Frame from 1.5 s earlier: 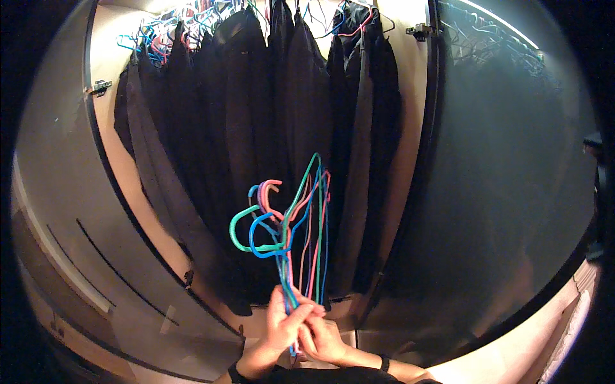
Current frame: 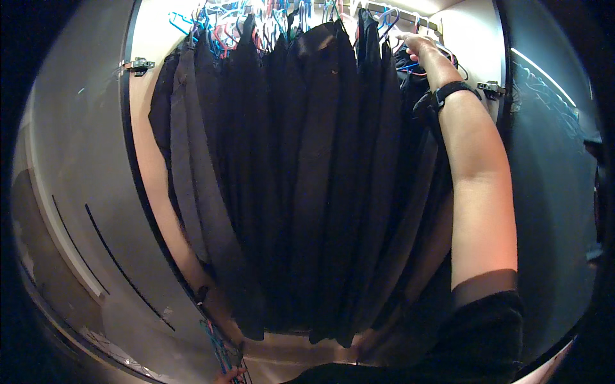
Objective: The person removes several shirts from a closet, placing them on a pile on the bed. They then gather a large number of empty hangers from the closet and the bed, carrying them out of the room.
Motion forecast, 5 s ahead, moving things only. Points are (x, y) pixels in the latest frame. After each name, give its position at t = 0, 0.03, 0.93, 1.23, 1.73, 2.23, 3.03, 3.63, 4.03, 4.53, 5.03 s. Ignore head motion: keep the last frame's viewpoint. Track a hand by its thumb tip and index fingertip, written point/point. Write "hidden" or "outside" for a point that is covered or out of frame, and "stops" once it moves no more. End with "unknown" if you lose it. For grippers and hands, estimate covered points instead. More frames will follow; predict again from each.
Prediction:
bunch of colorful plastic hangers: (225, 350) (229, 347) (226, 331) (217, 326) (200, 289) (191, 324) (201, 324) (207, 327) (206, 334) (211, 370) (222, 382)
purple plastic hanger: hidden hidden (431, 39) (433, 59) (299, 262) (208, 292) (223, 303) (230, 298) (230, 307) (234, 368) hidden
dark clothes on hangers: (303, 182) (303, 182) (303, 182) (303, 182) (303, 182) (303, 182) (319, 181) (304, 178) (322, 175) (317, 174) (303, 303)
left hand: (230, 369)/(236, 367) (233, 368)/(238, 365) (232, 354)/(234, 351) (227, 347)/(226, 344) (257, 339)/(243, 323) (224, 348)/(214, 339) (228, 347)/(218, 339) (233, 344)/(225, 340) (229, 349)/(223, 345) (221, 365)/(221, 365) (227, 378)/(229, 376)
right hand: (392, 30)/(407, 41) (397, 35)/(408, 44) (433, 34)/(435, 39) (453, 80)/(446, 85) (265, 352)/(274, 347) (315, 152)/(312, 116) (373, 109)/(405, 115) (274, 194)/(259, 168) (336, 168)/(329, 150) (330, 178)/(315, 155) (302, 318)/(302, 303)

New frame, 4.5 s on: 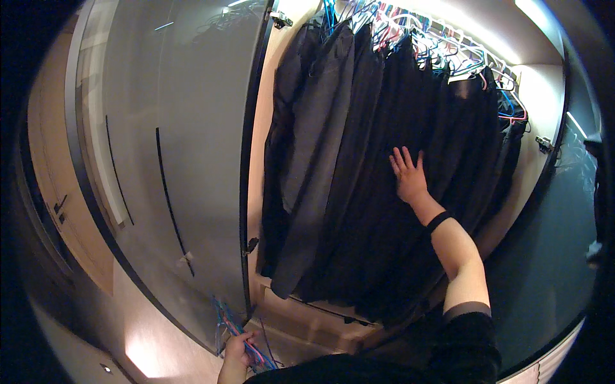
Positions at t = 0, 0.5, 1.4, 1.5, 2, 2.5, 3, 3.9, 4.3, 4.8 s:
bunch of colorful plastic hangers: (237, 334) (240, 348) (89, 302) (83, 285) (112, 309) (101, 262) (142, 313) (216, 336) outside outside
purple plastic hanger: (261, 336) hidden hidden hidden hidden hidden hidden hidden outside outside
dark clothes on hangers: (389, 173) (349, 285) (349, 285) (349, 285) (349, 285) (349, 285) (349, 285) hidden hidden hidden
dark glass wardrobe door: (168, 158) (168, 158) (168, 158) (168, 158) (168, 158) (174, 247) (204, 230) (271, 219) stops
dark glass wardrobe door: (538, 269) (538, 269) (538, 269) (538, 269) (461, 338) (451, 337) (414, 324) (385, 242) stops
plain beige wardrobe door: hidden hidden hidden hidden hidden hidden (495, 349) (471, 361) (498, 344) (504, 309)
left hand: (249, 331)/(249, 331) (247, 345)/(249, 343) (111, 303)/(110, 292) (108, 284)/(109, 271) (125, 289)/(123, 279) (119, 266)/(119, 249) (167, 321)/(164, 307) (219, 360)/(224, 358) outside outside
right hand: (400, 179)/(392, 155) (341, 300)/(345, 285) outside outside outside/(441, 383) outside (372, 379)/(394, 363) outside outside (487, 358)/(486, 363)

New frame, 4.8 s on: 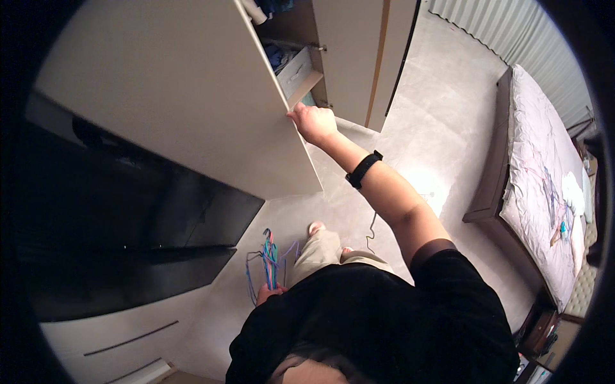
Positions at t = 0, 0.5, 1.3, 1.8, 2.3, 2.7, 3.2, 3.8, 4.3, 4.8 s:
bunch of colorful plastic hangers: (268, 266) (282, 206) (316, 172) (361, 168) (441, 162) (512, 190) (550, 208) (544, 154) (525, 161) (524, 182)
purple plastic hanger: (288, 261) hidden hidden hidden (443, 177) (516, 203) (551, 217) hidden hidden hidden
plain beige wardrobe door: (192, 101) (296, 77) (296, 77) (296, 77) (296, 77) (296, 77) (296, 77) (296, 77) hidden hidden
beige wardrobe door with gold stripe: (365, 58) (365, 58) (363, 1) (319, 22) (319, 22) (319, 22) (319, 22) (319, 22) hidden hidden
left hand: (282, 290)/(280, 288) (291, 215)/(290, 214) (315, 171)/(316, 170) (356, 178)/(357, 177) (435, 172)/(435, 172) (510, 197)/(510, 195) (546, 220)/(546, 218) (540, 175)/(540, 171) (525, 177)/(523, 173) (528, 201)/(523, 197)
right hand: (289, 116)/(304, 116) (395, 27)/(420, 23) (381, 30)/(391, 25) (445, 188)/(447, 183) (473, 248)/(474, 246) (499, 293)/(497, 295) (499, 319)/(496, 321) (525, 306)/(522, 308) (552, 234)/(553, 231) (543, 216)/(543, 215)

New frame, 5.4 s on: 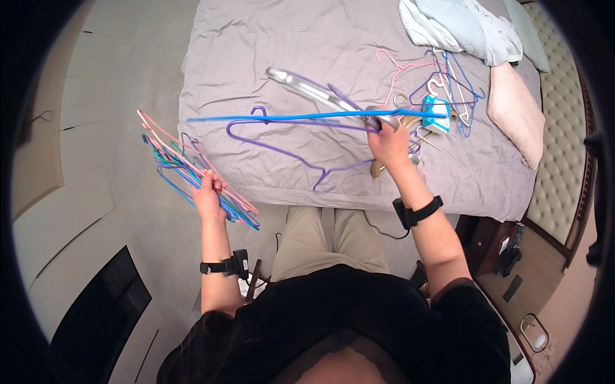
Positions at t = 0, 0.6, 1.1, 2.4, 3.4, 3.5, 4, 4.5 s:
bunch of colorful plastic hangers: (190, 173) (282, 155) (302, 162) (304, 149) (328, 144) (326, 147) (312, 151) (300, 167)
bunch of blue, purple and silver hangers: (312, 117) (313, 147) (323, 152) (321, 154) (341, 139) (339, 141) (329, 152) (319, 168)
blue tissue pack: (435, 114) (435, 114) (435, 114) (509, 155) (503, 150) stops
bunch of gold, white and colored hangers: (432, 96) (432, 96) (432, 96) (432, 96) (419, 127) (409, 139) (408, 142) (387, 100)
left hand: (210, 172)/(210, 173) (307, 143)/(310, 147) (314, 167)/(322, 159) (331, 176)/(325, 167) (357, 168)/(355, 167) (355, 170)/(353, 169) (338, 175)/(332, 169) (327, 193)/(322, 185)
right hand: (370, 126)/(371, 114) (332, 165)/(331, 148) (336, 195)/(330, 178) (480, 156)/(496, 148) (423, 151)/(426, 145) (420, 162)/(421, 153) (418, 156)/(416, 146) (398, 118)/(388, 99)

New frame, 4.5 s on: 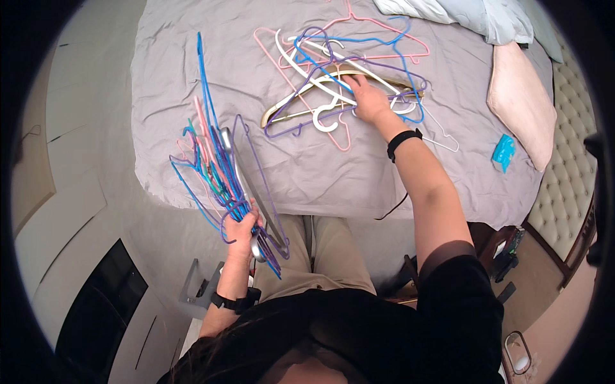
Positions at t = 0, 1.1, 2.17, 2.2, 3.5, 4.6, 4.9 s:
bunch of colorful plastic hangers: (225, 182) (219, 196) (139, 242) (143, 243) (132, 250) (123, 224) (125, 215)
bunch of blue, purple and silver hangers: (245, 182) (238, 193) (155, 234) (158, 236) (137, 234) (122, 210) (125, 202)
bunch of gold, white and colored hangers: (344, 86) (329, 62) (320, 90) (313, 96) (166, 89) (175, 77) (173, 77)
left hand: (254, 211)/(252, 200) (249, 224)/(248, 212) (164, 254)/(162, 241) (165, 253)/(164, 240) (150, 245)/(147, 237) (126, 219)/(125, 213) (128, 211)/(129, 204)
right hand: (361, 107)/(348, 84) (344, 85)/(341, 68) (328, 153)/(335, 139) (327, 154)/(333, 139) (192, 109)/(206, 93) (198, 87)/(204, 72) (196, 88)/(194, 70)

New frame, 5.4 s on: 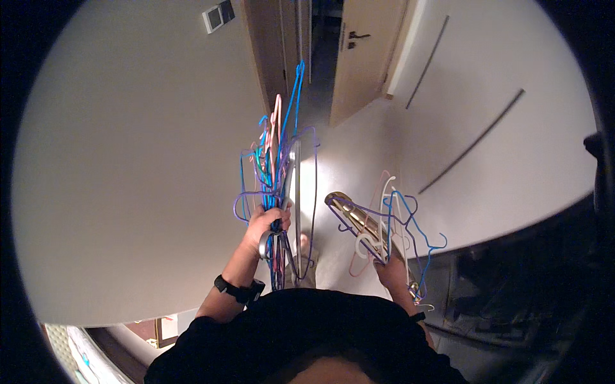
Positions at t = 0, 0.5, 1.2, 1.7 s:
bunch of colorful plastic hangers: (277, 187) (281, 175) (299, 153) (331, 79)
bunch of blue, purple and silver hangers: (296, 197) (302, 184) (323, 172) (349, 112)
left hand: (282, 211)/(288, 205) (292, 191)/(297, 187) (294, 137)/(313, 140) (342, 62)/(352, 74)
right hand: (376, 263)/(385, 260) (373, 263)/(378, 258) (373, 272)/(379, 258) (376, 262)/(389, 248)

